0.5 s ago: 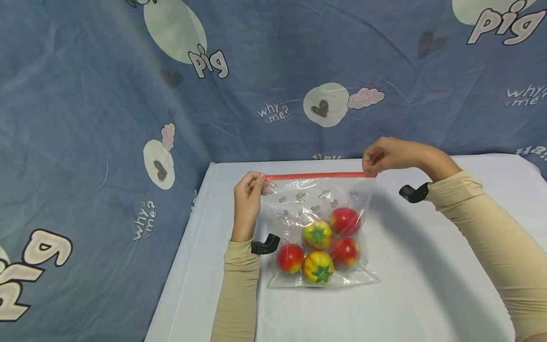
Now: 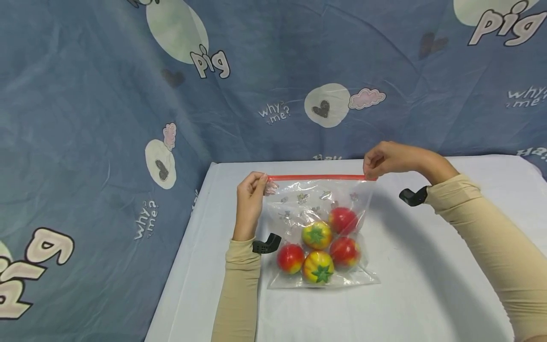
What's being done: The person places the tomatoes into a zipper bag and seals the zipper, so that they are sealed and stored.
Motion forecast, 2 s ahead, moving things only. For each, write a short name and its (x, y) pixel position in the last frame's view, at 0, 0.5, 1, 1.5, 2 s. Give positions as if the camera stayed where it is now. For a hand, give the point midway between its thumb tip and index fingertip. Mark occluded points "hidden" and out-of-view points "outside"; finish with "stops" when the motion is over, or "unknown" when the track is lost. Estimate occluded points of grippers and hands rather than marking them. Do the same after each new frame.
right hand: (357, 178) (352, 179) (348, 179) (344, 181) (342, 183)

